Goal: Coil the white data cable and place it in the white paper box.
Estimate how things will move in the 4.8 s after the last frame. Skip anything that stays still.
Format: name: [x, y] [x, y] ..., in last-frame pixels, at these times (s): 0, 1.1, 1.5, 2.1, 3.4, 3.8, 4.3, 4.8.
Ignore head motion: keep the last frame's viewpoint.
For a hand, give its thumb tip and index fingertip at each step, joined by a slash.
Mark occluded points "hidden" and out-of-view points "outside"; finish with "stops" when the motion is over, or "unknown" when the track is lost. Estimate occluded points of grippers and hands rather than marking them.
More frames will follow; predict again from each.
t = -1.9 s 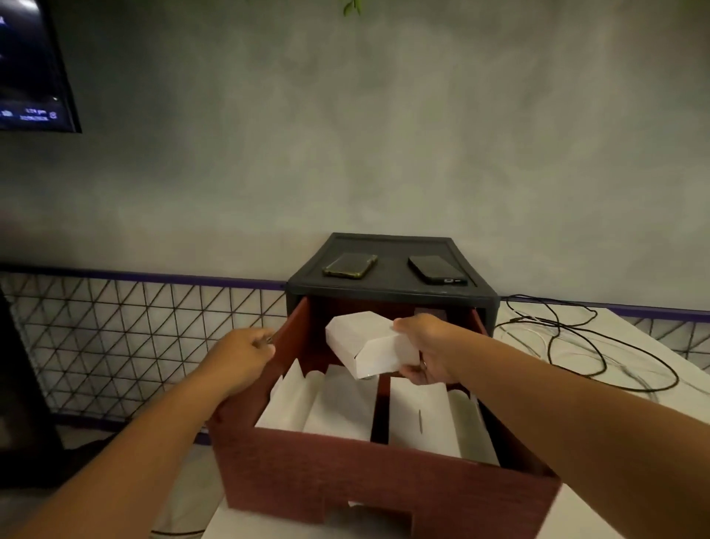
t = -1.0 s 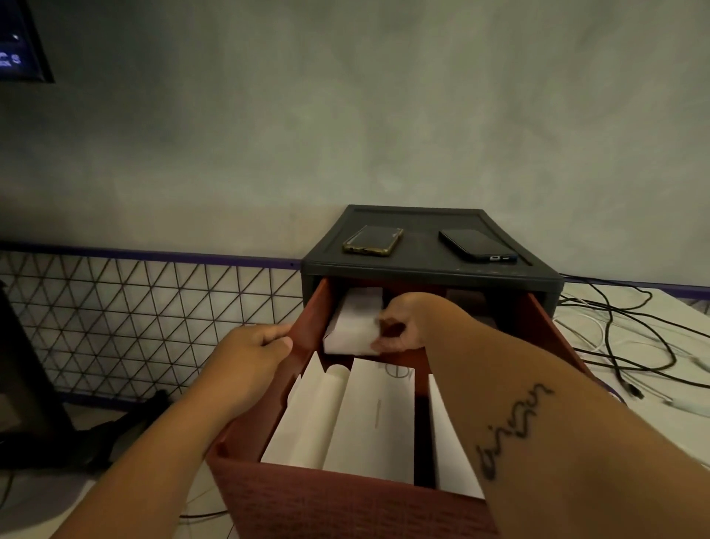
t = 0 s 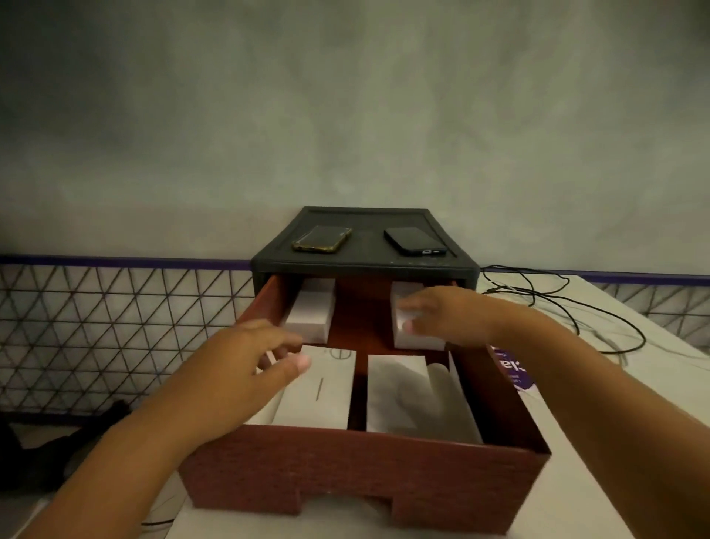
red plastic drawer: [355, 467] [361, 378] [366, 345] [353, 335] stops
white data cable: [666, 348] [666, 348] [666, 348] outside outside outside outside outside
left hand: [318, 357]/[319, 332] [377, 350]/[376, 361] [382, 312]/[385, 321] [417, 392]/[395, 338] [419, 444]/[414, 450] [376, 432]/[365, 428] [404, 432]/[412, 454] [428, 441]/[422, 455]
right hand: [400, 319]/[391, 302] [477, 355]/[479, 360] [462, 325]/[451, 307] [497, 439]/[477, 437] [646, 412]/[648, 444] [707, 459]/[676, 437] [681, 381]/[684, 363] [696, 365]/[683, 367]

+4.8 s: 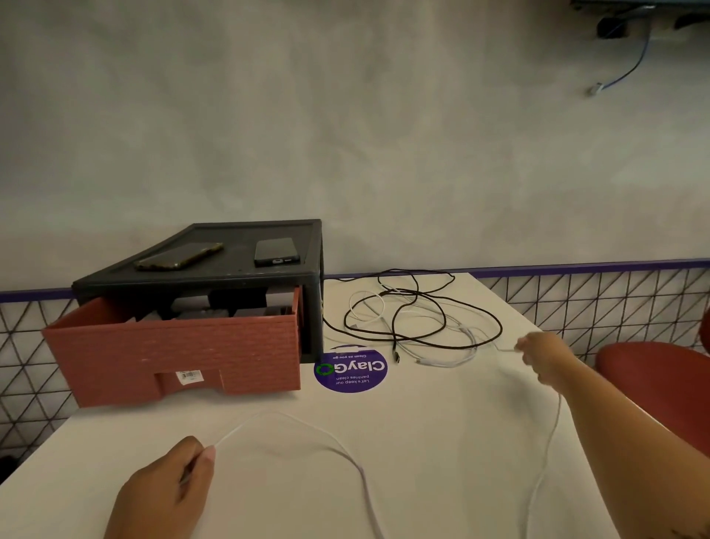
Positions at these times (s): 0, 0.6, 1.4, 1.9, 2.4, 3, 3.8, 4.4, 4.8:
white data cable: [550, 439] [520, 415] [519, 232] [578, 420] outside outside [410, 470] [367, 420] [377, 428]
left hand: [212, 458]/[202, 473] [213, 459]/[201, 467] [216, 465]/[201, 475] [215, 466]/[194, 498] [230, 461]/[221, 488] [229, 367]/[233, 392] [261, 364]/[288, 360] [295, 376]/[278, 425] [304, 375]/[284, 414]
right hand: [521, 346]/[518, 349] [543, 249]/[539, 254] outside [571, 173]/[557, 181] [504, 374]/[509, 349] [313, 391]/[309, 393] [291, 456]/[281, 468] [308, 385]/[287, 400] [326, 369]/[317, 379]

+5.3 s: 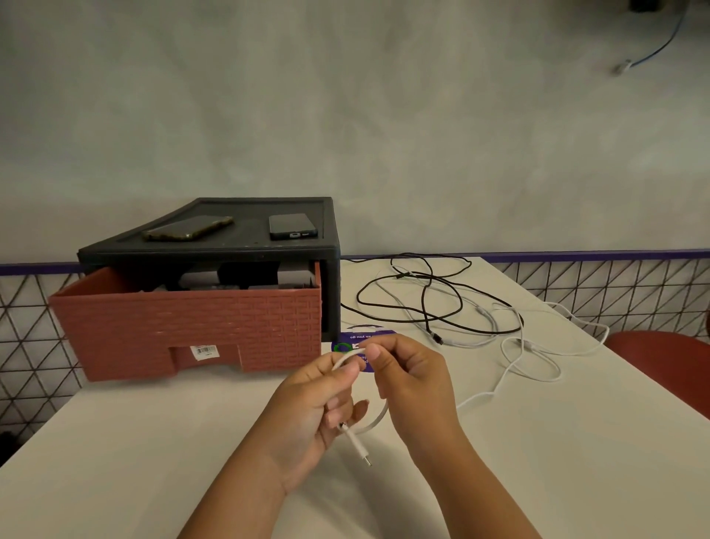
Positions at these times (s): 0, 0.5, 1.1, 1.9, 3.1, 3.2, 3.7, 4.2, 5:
white data cable: [498, 385] [479, 380] [481, 371] [370, 343] [342, 369] [356, 374] [345, 357] [326, 343] [297, 350]
left hand: [360, 366]/[368, 367] [328, 348]/[367, 355] [345, 364]/[351, 382] [356, 397]/[373, 395] [344, 362]/[361, 387] [356, 361]/[374, 396] [337, 355]/[364, 379] [289, 361]/[331, 344] [316, 354]/[338, 346]
right hand: [364, 343]/[354, 352] [361, 345]/[344, 355] [375, 344]/[359, 355] [394, 335]/[388, 352] [339, 400]/[351, 410] [346, 383]/[362, 394] [358, 342]/[370, 392] [360, 357]/[346, 373] [308, 468]/[297, 468]

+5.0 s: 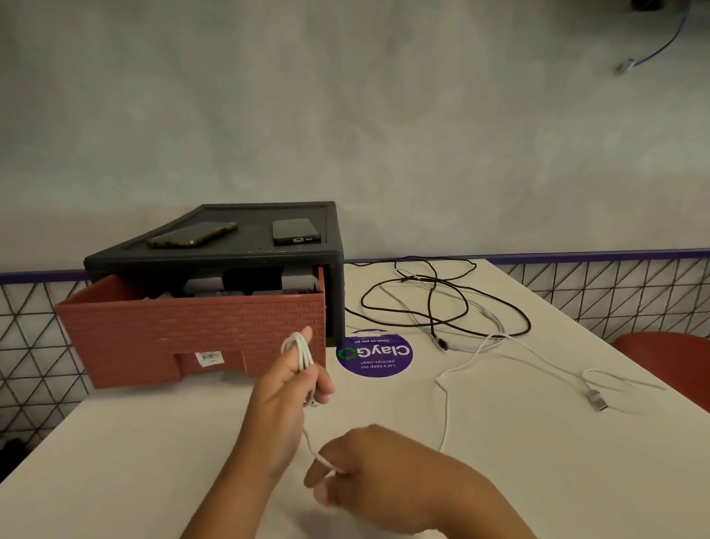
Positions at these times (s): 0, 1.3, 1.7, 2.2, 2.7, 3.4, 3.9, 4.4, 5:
white data cable: [302, 356] [309, 366] [310, 362] [368, 418] [357, 388] [301, 366] [309, 361] [397, 418] [327, 382]
left hand: [320, 359]/[343, 352] [290, 359]/[320, 328] [317, 352]/[326, 330] [357, 373]/[378, 418] [323, 344]/[328, 398] [264, 349]/[315, 327] [314, 345]/[330, 341] [370, 380]/[393, 425] [306, 344]/[329, 351]
right hand: [314, 475]/[302, 475] [342, 427]/[331, 440] [337, 471]/[315, 471] [368, 370]/[383, 373] [354, 382]/[347, 408] [394, 347]/[395, 370] [338, 455]/[312, 449] [352, 390]/[386, 399] [374, 366]/[371, 381]

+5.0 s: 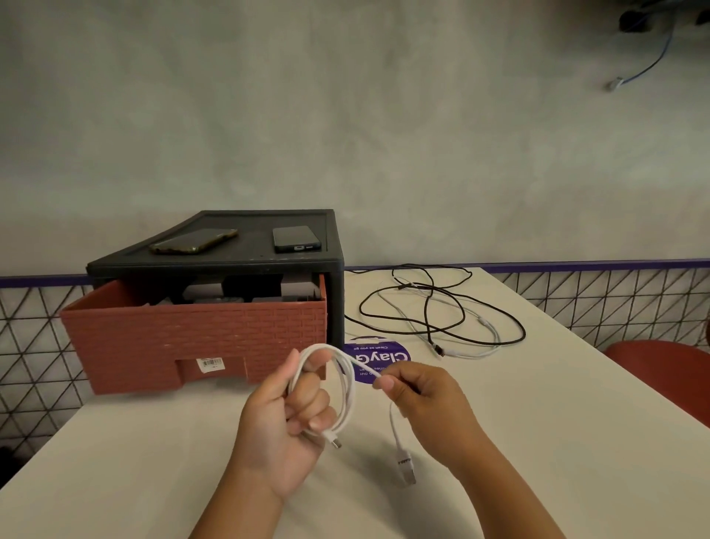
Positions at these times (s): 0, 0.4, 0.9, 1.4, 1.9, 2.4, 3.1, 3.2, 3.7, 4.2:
white data cable: [331, 389] [301, 366] [307, 361] [376, 414] [317, 380] [343, 388] [349, 388] [355, 388] [340, 383] [312, 364]
left hand: [313, 351]/[334, 358] [273, 348]/[301, 331] [331, 357]/[339, 364] [375, 372]/[368, 418] [283, 337]/[289, 379] [308, 340]/[333, 367] [309, 352]/[325, 389] [319, 357]/[331, 396] [307, 351]/[321, 387] [267, 336]/[290, 369]
right hand: [375, 373]/[372, 388] [354, 413]/[335, 411] [336, 460]/[314, 456] [373, 372]/[376, 393] [391, 384]/[382, 398] [395, 368]/[380, 365] [367, 415]/[332, 375] [338, 414]/[325, 379] [347, 423]/[329, 393] [402, 381]/[384, 361]

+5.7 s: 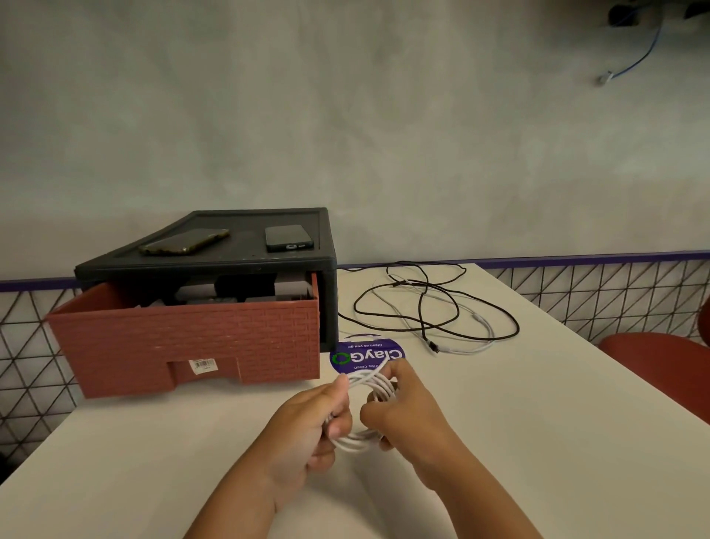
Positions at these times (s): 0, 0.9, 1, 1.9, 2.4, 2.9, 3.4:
white data cable: [363, 408] [306, 363] [319, 365] [317, 363] [348, 371] [359, 377] [371, 381]
left hand: [348, 376]/[335, 412] [279, 346]/[288, 377] [294, 347]/[300, 385] [283, 348]/[296, 383] [322, 364]/[334, 394] [339, 379]/[351, 388] [355, 383]/[367, 396]
right hand: [362, 414]/[367, 388] [354, 383]/[355, 393] [351, 379]/[355, 390] [357, 385]/[338, 382] [351, 378]/[361, 384] [369, 384]/[368, 360] [369, 379]/[367, 368]

